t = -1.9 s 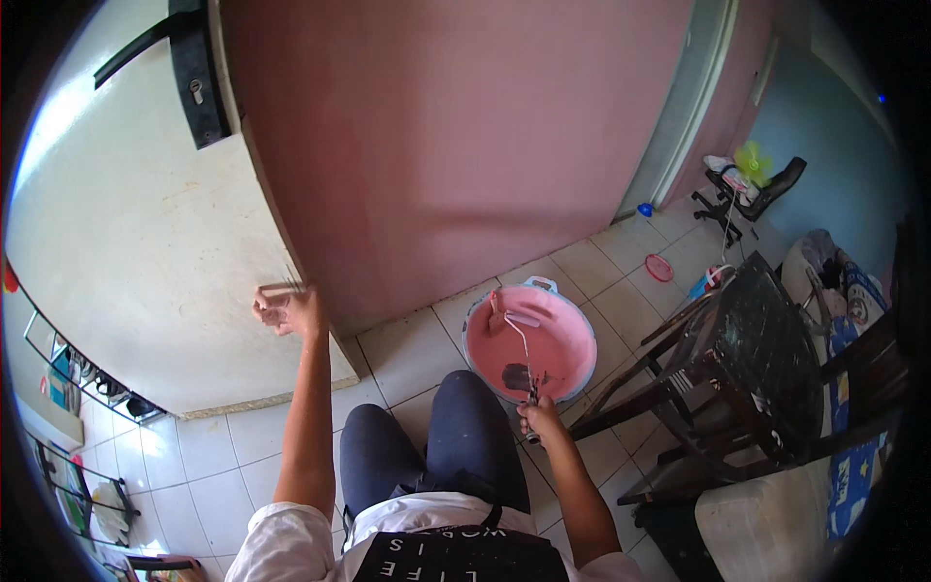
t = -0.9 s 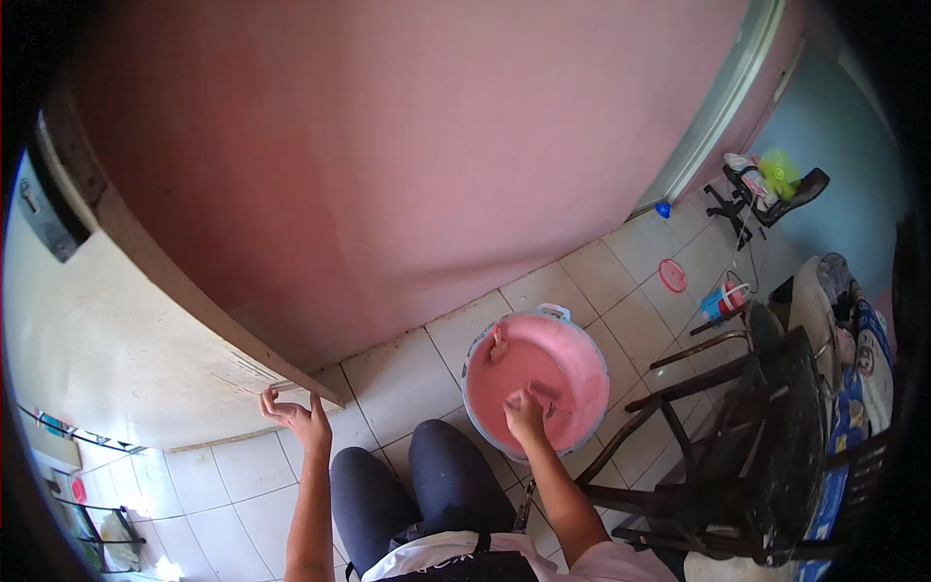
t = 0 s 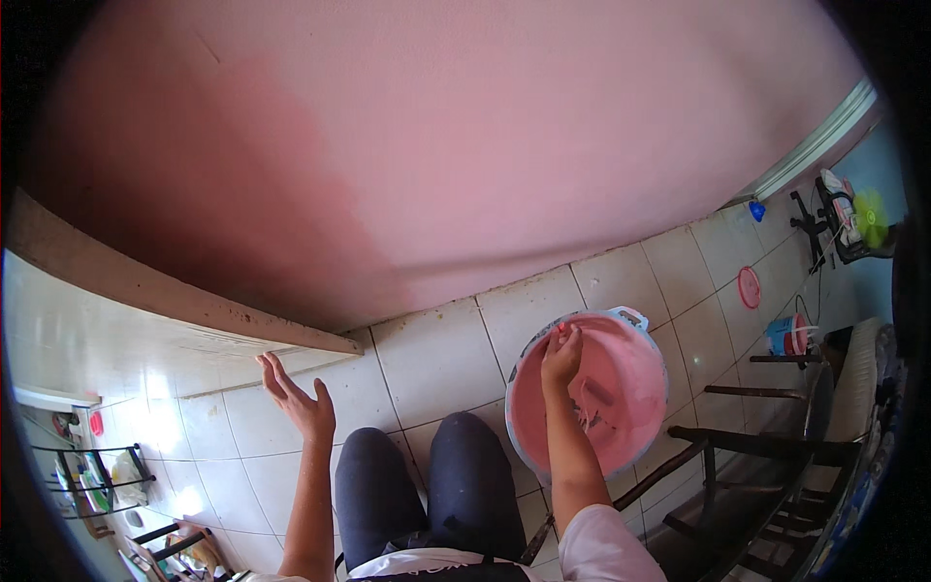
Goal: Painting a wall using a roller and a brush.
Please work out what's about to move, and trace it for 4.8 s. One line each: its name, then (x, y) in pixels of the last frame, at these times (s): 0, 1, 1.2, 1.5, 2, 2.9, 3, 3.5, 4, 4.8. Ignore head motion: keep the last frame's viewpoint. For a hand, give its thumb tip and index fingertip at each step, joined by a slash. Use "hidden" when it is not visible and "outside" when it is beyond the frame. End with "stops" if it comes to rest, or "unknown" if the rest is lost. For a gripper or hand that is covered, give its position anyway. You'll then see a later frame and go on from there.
white door with black handle: (131, 320) (193, 341) stops
wooden-handled paintbrush: (561, 333) (561, 363) (570, 370) (557, 371) (546, 385) (409, 339) (408, 338) (407, 351) (405, 339) (410, 353)
left hand: (315, 385)/(270, 354) (387, 428)/(382, 395) (375, 419)/(368, 385) (351, 395)/(357, 382) (366, 395)/(368, 383) (370, 390)/(354, 365) (371, 388)/(353, 362) (379, 388)/(378, 372) (386, 393)/(389, 381) (391, 390)/(394, 380)
right hand: (558, 328)/(570, 325) (573, 375)/(575, 374) (592, 392)/(593, 390) (572, 382)/(574, 375) (532, 425)/(540, 415) (414, 363)/(413, 357) (411, 360)/(410, 355) (413, 388)/(414, 376) (409, 365)/(410, 358) (412, 381)/(414, 376)

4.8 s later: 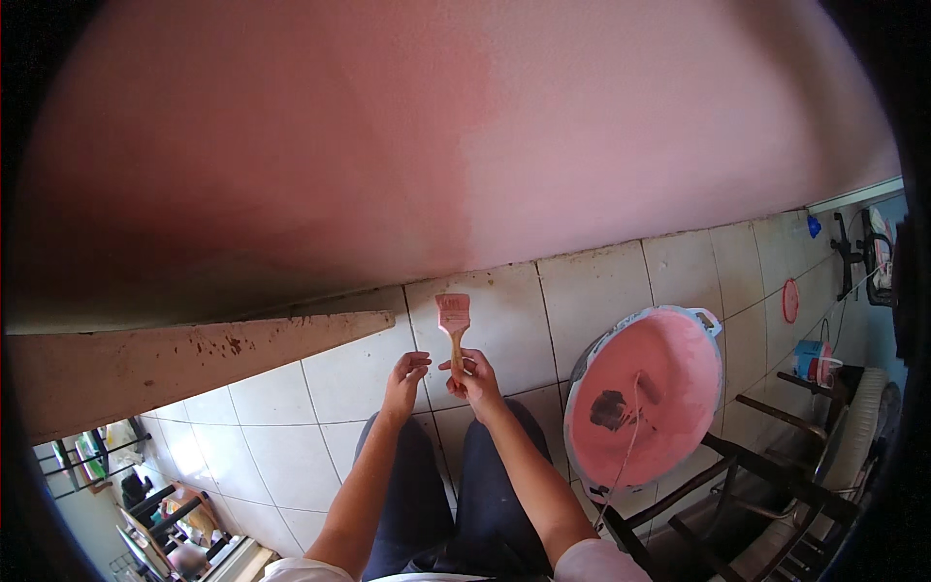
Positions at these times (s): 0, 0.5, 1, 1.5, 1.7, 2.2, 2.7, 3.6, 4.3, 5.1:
wooden-handled paintbrush: (455, 329) (472, 304) (443, 335) (425, 313) (422, 312) (409, 326) (413, 314) (422, 343) (431, 325) (451, 324)
left hand: (424, 368)/(428, 356) (424, 368)/(429, 357) (421, 372)/(425, 362) (415, 367)/(420, 361) (415, 366)/(419, 360) (412, 365)/(418, 363) (412, 368)/(417, 363) (393, 359)/(398, 349) (385, 363)/(391, 355) (394, 361)/(401, 353)
right hand: (453, 363)/(454, 354) (470, 337)/(470, 324) (447, 384)/(447, 365) (421, 347)/(425, 336) (419, 340)/(423, 331) (409, 377)/(414, 356) (407, 349)/(415, 339) (403, 385)/(407, 370) (425, 375)/(420, 359) (453, 364)/(442, 345)

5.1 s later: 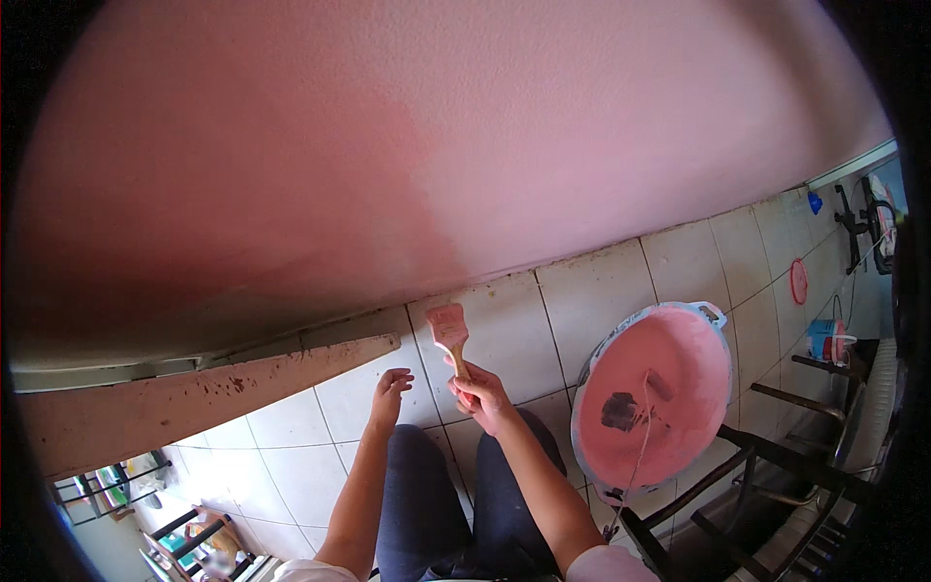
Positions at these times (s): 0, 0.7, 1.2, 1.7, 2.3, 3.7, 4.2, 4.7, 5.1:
wooden-handled paintbrush: (452, 340) (454, 336) (451, 343) (468, 332) (440, 325) (409, 331) (424, 339) (417, 336) (401, 322)
left hand: (403, 380)/(409, 371) (412, 383)/(418, 374) (413, 396)/(419, 380) (415, 389)/(423, 374) (410, 388)/(417, 373) (402, 390)/(406, 383) stops
right hand: (457, 379)/(446, 361) (449, 385)/(441, 359) (451, 404)/(448, 374) (469, 363)/(462, 360) (439, 353)/(434, 353) (407, 358)/(406, 365) (420, 377)/(418, 362) (453, 358)/(445, 339) (435, 342)/(421, 322)

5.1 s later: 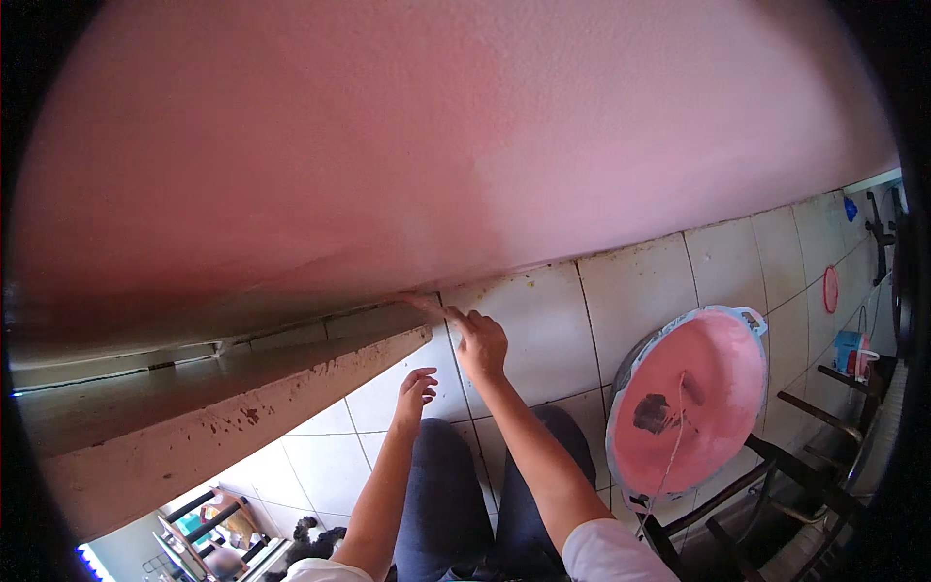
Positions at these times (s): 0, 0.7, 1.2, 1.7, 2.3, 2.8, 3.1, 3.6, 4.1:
wooden-handled paintbrush: (432, 310) (423, 308) (443, 331) (512, 305) (464, 298) (480, 351) (433, 305) (566, 515) outside
left hand: (428, 380)/(435, 372) (431, 384)/(438, 376) (435, 388)/(442, 379) (423, 387)/(430, 378) (423, 389)/(429, 377) (428, 388)/(435, 377) (416, 400)/(422, 387) (409, 432)/(418, 418) (385, 463)/(390, 447)
right hand: (468, 332)/(454, 311) (468, 334)/(455, 311) (492, 356)/(482, 336) (532, 351)/(534, 329) (510, 340)/(506, 315) (480, 388)/(479, 393) (436, 338)/(431, 348) (517, 556)/(529, 539) outside

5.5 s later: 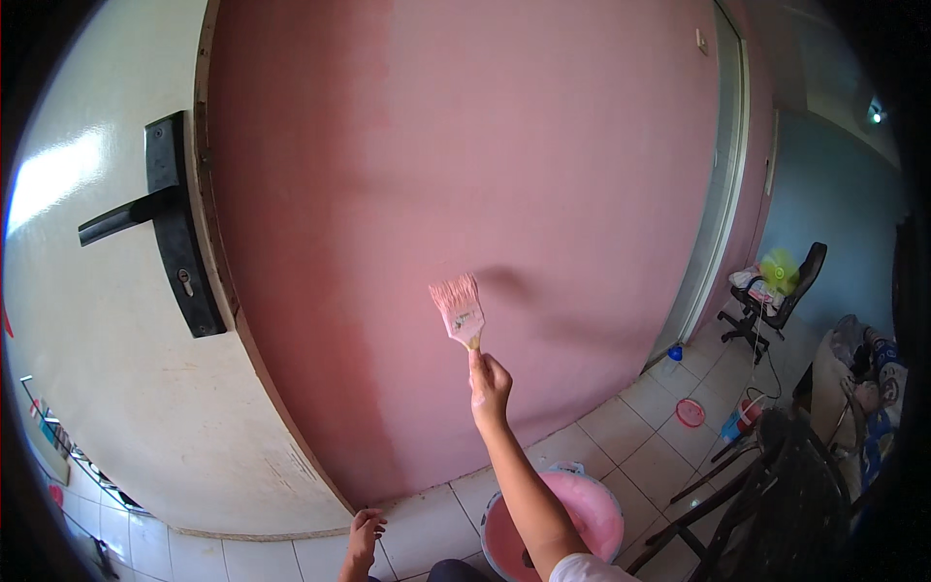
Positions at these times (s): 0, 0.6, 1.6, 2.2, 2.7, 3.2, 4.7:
wooden-handled paintbrush: (464, 320) (493, 332) (459, 296) (485, 393) (497, 460) (496, 475) (652, 463)
left hand: (375, 519)/(379, 514) (379, 522)/(384, 517) (376, 526)/(381, 521) (370, 528)/(374, 523) (382, 526)/(387, 519) (364, 530)/(370, 520) (461, 561)/(474, 556)
right hand: (475, 352)/(476, 377) (487, 367)/(478, 364) (476, 339)/(475, 315) (497, 424)/(502, 411) (502, 492)/(508, 483) (501, 512)/(508, 502) (675, 488)/(689, 493)

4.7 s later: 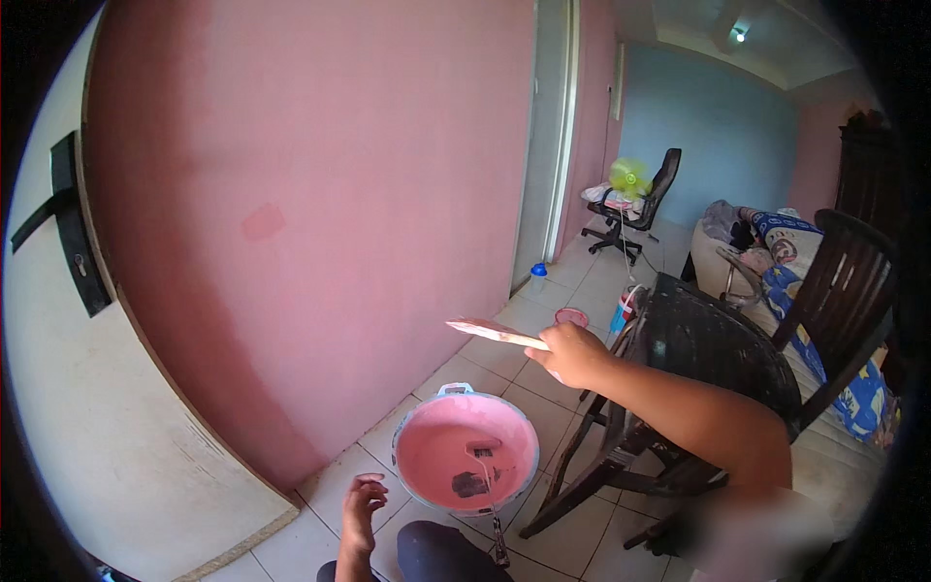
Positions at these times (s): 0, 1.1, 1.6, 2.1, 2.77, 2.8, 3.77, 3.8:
wooden-handled paintbrush: (498, 333) (524, 364) (532, 271) (448, 126) (438, 101) (434, 99) (434, 93) (441, 93)
left hand: (366, 485)/(379, 479) (399, 277)/(423, 284) (271, 206)/(293, 217) (267, 150)/(283, 159) (272, 185)/(285, 196) (274, 175)/(287, 188) (284, 142)/(298, 167) (287, 144)/(300, 171)
right hand: (531, 351)/(552, 354) (550, 385)/(556, 416) (539, 297)/(528, 325) (447, 130)/(431, 153) (429, 106)/(419, 122) (425, 105)/(416, 121) (434, 103)/(436, 110) (440, 101)/(440, 109)

